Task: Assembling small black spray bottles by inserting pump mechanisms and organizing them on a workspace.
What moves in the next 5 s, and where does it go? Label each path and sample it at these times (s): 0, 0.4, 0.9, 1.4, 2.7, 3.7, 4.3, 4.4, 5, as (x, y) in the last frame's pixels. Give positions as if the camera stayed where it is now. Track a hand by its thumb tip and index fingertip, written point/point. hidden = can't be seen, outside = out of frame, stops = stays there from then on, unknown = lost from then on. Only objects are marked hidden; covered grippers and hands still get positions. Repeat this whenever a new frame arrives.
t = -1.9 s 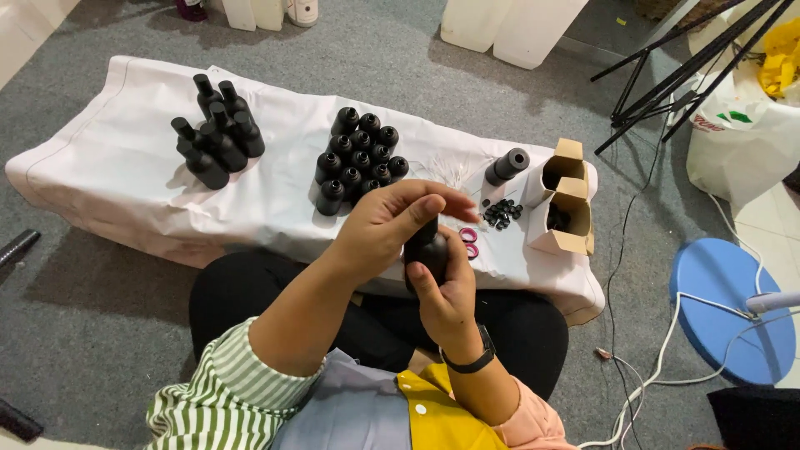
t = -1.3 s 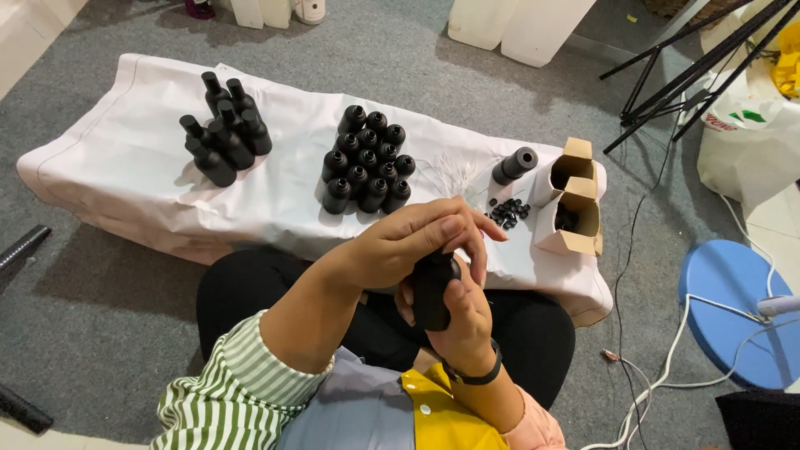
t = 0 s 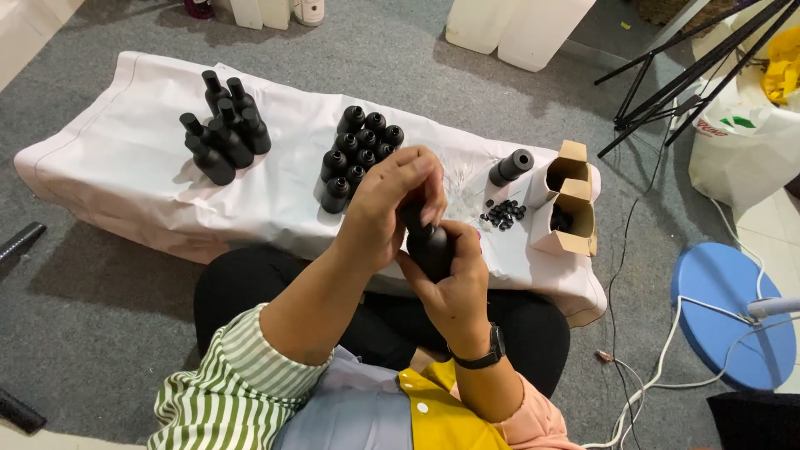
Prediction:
black spray bottle with cap: (428, 244) (419, 266) (439, 246) (438, 263) (440, 251) (421, 259) (422, 245) (423, 242) (427, 268)
left hand: (425, 157)/(435, 199) (441, 162)/(428, 237) (434, 183)/(455, 200) (447, 209)/(461, 236) (435, 217)/(464, 200) (425, 278)/(417, 268) (435, 273)/(412, 235) (430, 268)/(410, 231) (432, 298)/(420, 296)
right hand: (401, 255)/(437, 230) (389, 279)/(419, 247) (426, 252)/(435, 231) (453, 262)/(438, 233) (465, 250)/(444, 236) (472, 240)/(477, 263) (471, 222)/(466, 263) (461, 214)/(467, 260) (465, 234)/(472, 266)

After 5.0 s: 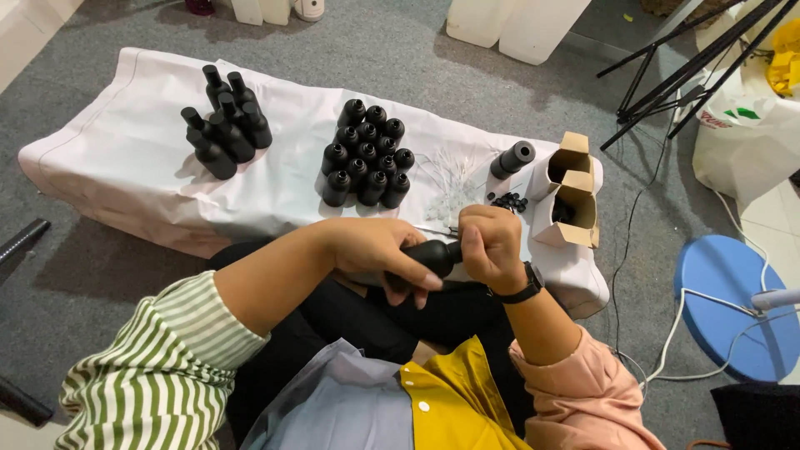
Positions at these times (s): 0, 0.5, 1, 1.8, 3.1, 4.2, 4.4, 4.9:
black spray bottle with cap: (429, 259) (418, 250) (413, 239) (414, 267) (437, 223) (408, 272) (409, 278) (416, 257)
left hand: (434, 288)/(422, 287) (422, 276)/(408, 257) (403, 260)/(392, 237) (422, 290)/(412, 290) (421, 258)/(426, 199) (445, 196)/(408, 234) (442, 191)/(406, 233) (416, 183)/(443, 168)
right hand: (467, 224)/(474, 257) (451, 214)/(460, 249) (433, 219)/(433, 241) (437, 236)/(455, 264) (433, 219)/(435, 201) (376, 284)/(400, 249) (386, 295)/(390, 262) (417, 258)/(408, 242)

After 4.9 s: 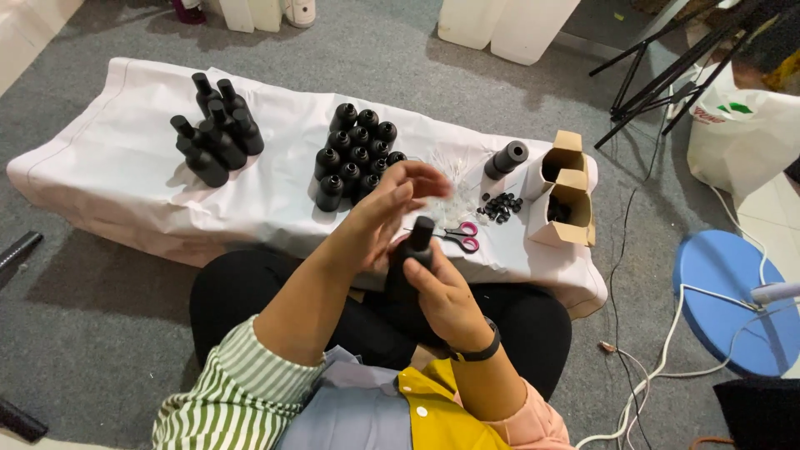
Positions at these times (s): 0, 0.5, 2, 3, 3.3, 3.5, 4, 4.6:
black spray bottle with cap: (410, 259) (413, 259) (415, 259) (422, 248) (418, 243) (416, 239) (424, 234) (422, 248)
left hand: (406, 185)/(435, 170) (412, 270)/(419, 274) (432, 267)/(405, 282) (439, 265)/(414, 280) (421, 263)/(399, 239) (420, 261)/(401, 239) (408, 272)/(421, 233) (432, 224)/(430, 211)
right hand: (412, 261)/(402, 244) (438, 252)/(437, 219) (443, 222)/(445, 258) (459, 207)/(465, 247) (450, 210)/(453, 247) (446, 204)/(448, 243) (418, 242)/(422, 221) (408, 258)/(420, 227)

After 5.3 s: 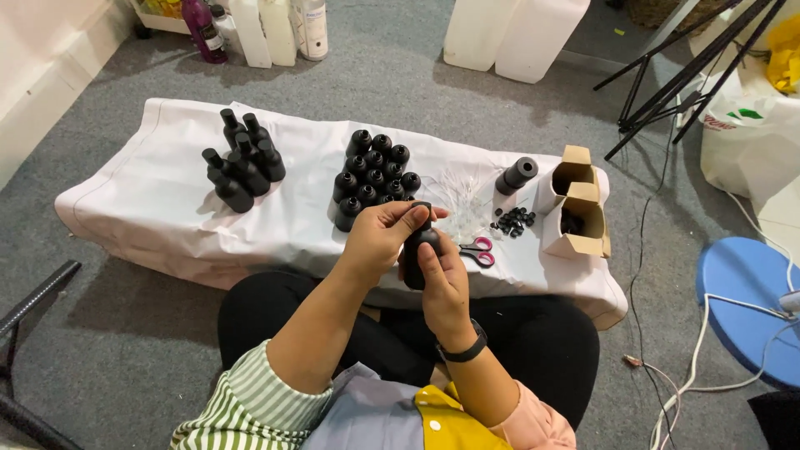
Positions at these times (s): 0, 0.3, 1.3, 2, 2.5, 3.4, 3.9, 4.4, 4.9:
black spray bottle with cap: (419, 252) (420, 251) (420, 230) (422, 251) (420, 238) (410, 250) (415, 282) (417, 270) (418, 275)
left hand: (429, 208)/(436, 220) (424, 204)/(442, 217) (410, 236)/(420, 238) (407, 237)/(416, 266) (419, 251)/(416, 244) (415, 279)/(405, 249) (416, 277)/(434, 300) (428, 300)/(419, 295) (425, 278)/(431, 300)
right hand: (430, 244)/(409, 242) (443, 231)/(415, 246) (449, 226)/(427, 199) (460, 208)/(469, 240) (464, 202)/(473, 239) (432, 210)/(443, 243) (442, 220)/(453, 257) (441, 226)/(452, 261) (455, 217)/(456, 256)

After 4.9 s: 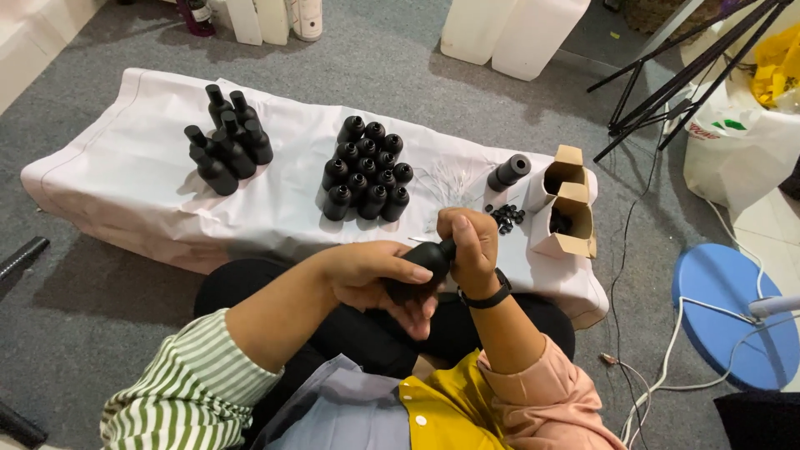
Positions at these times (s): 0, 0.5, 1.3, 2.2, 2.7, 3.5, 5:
black spray bottle with cap: (419, 269) (412, 256) (423, 206) (427, 244) (420, 255) (401, 253) (417, 276)
left hand: (427, 272)/(431, 294) (419, 286)/(408, 281) (430, 207)/(428, 196) (425, 184)/(446, 211) (417, 191)/(430, 225) (380, 172)/(401, 201) (422, 234)/(426, 257)
right hand: (459, 212)/(457, 251) (440, 207)/(439, 242) (461, 221)/(449, 184) (447, 255)/(429, 232) (452, 252)/(414, 259) (399, 270)/(409, 234) (435, 286)/(414, 263)

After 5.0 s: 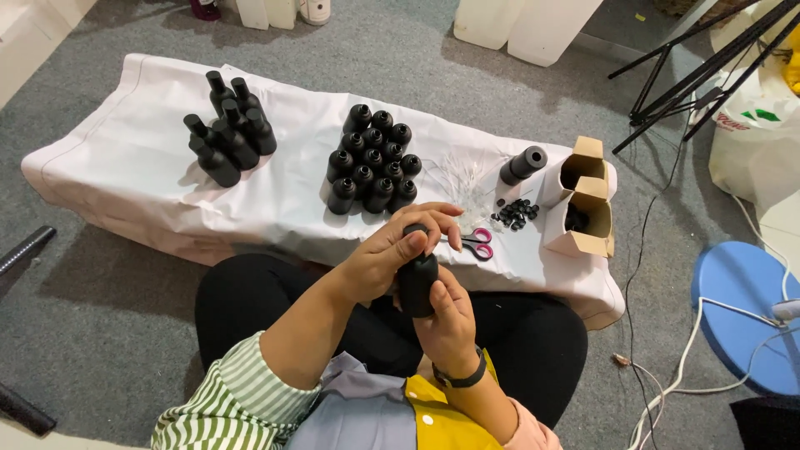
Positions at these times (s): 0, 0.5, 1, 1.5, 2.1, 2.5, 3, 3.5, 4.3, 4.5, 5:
black spray bottle with cap: (418, 276) (410, 280) (377, 236) (275, 204) (395, 240) (408, 254) (413, 263) (420, 274) (361, 201) (322, 182) (264, 162)
left hand: (423, 235)/(427, 258) (415, 247)/(416, 264) (378, 230)/(389, 215) (247, 167)/(271, 169) (401, 243)/(400, 206) (419, 276)/(404, 241) (418, 283)/(401, 256) (433, 305)/(414, 260) (359, 224)/(344, 188) (293, 204)/(267, 179) (263, 206)/(236, 188)
right hand: (437, 286)/(416, 261) (433, 271)/(393, 278) (407, 263)/(398, 242) (441, 242)/(440, 237) (438, 238)/(432, 234) (445, 257)/(452, 234) (451, 287)/(450, 245) (463, 294)/(455, 259) (358, 213)/(368, 174) (314, 196)/(324, 159) (262, 171)/(270, 145)

